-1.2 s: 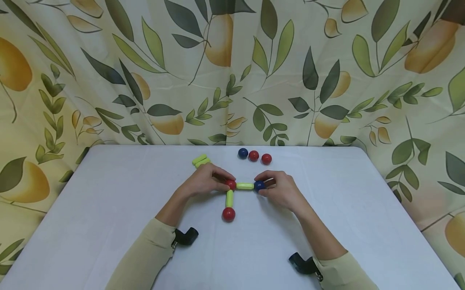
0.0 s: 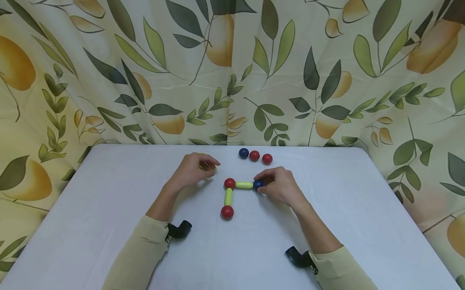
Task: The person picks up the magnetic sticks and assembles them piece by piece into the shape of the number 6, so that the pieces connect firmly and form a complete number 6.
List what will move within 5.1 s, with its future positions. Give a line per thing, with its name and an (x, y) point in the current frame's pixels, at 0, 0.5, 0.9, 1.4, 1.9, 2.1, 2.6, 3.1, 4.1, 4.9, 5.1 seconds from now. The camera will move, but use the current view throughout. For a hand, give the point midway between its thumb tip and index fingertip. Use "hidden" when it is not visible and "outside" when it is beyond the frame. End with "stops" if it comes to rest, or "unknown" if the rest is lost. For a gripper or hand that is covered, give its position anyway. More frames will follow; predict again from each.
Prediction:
lime green magnetic stick: hidden (210, 169) (211, 170) (212, 173) (212, 171) (214, 173) (212, 188) (218, 207) (226, 228) stops
left hand: (225, 170) (222, 169) (222, 170) (223, 173) (223, 172) (225, 173) (224, 184) (228, 202) (235, 224) stops

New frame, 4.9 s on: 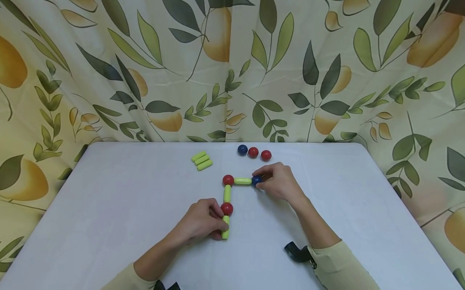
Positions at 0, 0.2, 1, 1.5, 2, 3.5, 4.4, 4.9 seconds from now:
left hand: (234, 222) (235, 223) (236, 223) (232, 215) (229, 183) (239, 181) stops
right hand: (263, 180) (262, 180) (263, 180) (263, 180) (263, 180) (263, 180) (263, 180) (272, 163)

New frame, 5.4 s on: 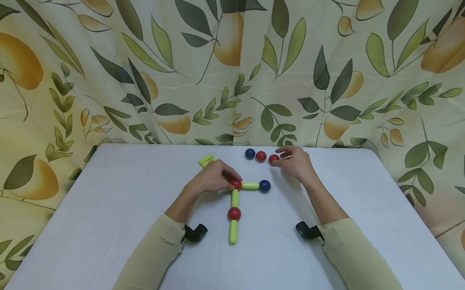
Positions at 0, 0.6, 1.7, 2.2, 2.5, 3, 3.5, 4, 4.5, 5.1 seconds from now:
red magnetic ball: (274, 160) (274, 162) (270, 182) (260, 202) (254, 219) (249, 236) (241, 246) (237, 247) (235, 246) (232, 245)
right hand: (283, 157) (281, 159) (276, 180) (266, 202) (259, 219) (255, 236) (246, 245) (240, 242) stops

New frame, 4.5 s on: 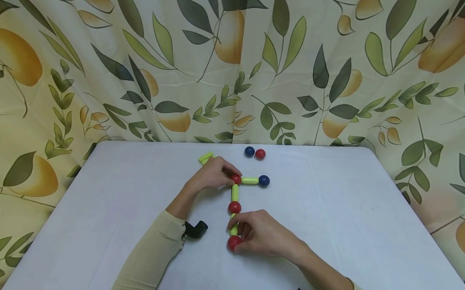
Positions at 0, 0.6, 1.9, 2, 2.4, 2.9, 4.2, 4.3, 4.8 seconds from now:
left hand: (246, 180) (246, 180) (246, 179) (246, 179) (246, 179) (246, 179) (226, 162) stops
right hand: (239, 240) (237, 239) (241, 232) (245, 225) (268, 179) stops

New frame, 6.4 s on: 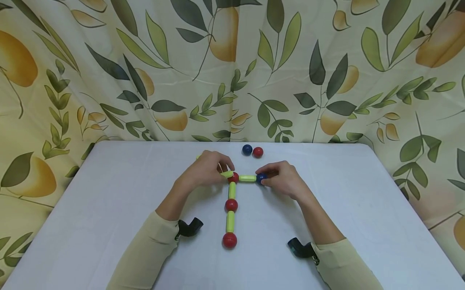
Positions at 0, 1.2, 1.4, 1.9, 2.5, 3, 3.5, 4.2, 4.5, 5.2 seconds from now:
lime green magnetic stick: (227, 175) (249, 201) stops
left hand: (238, 175) (260, 202) (261, 202) (261, 205) (262, 205) (263, 204) (264, 203) (263, 201) (260, 196) (231, 164)

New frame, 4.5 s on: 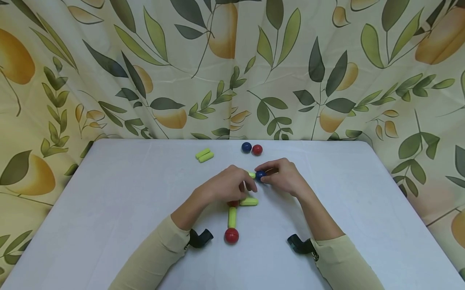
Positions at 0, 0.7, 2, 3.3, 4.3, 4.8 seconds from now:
lime green magnetic stick: (206, 157) hidden (208, 160) (208, 165) (210, 168) (212, 171)
left hand: (260, 194) (230, 162) (217, 159) (217, 164) (220, 168) (221, 171)

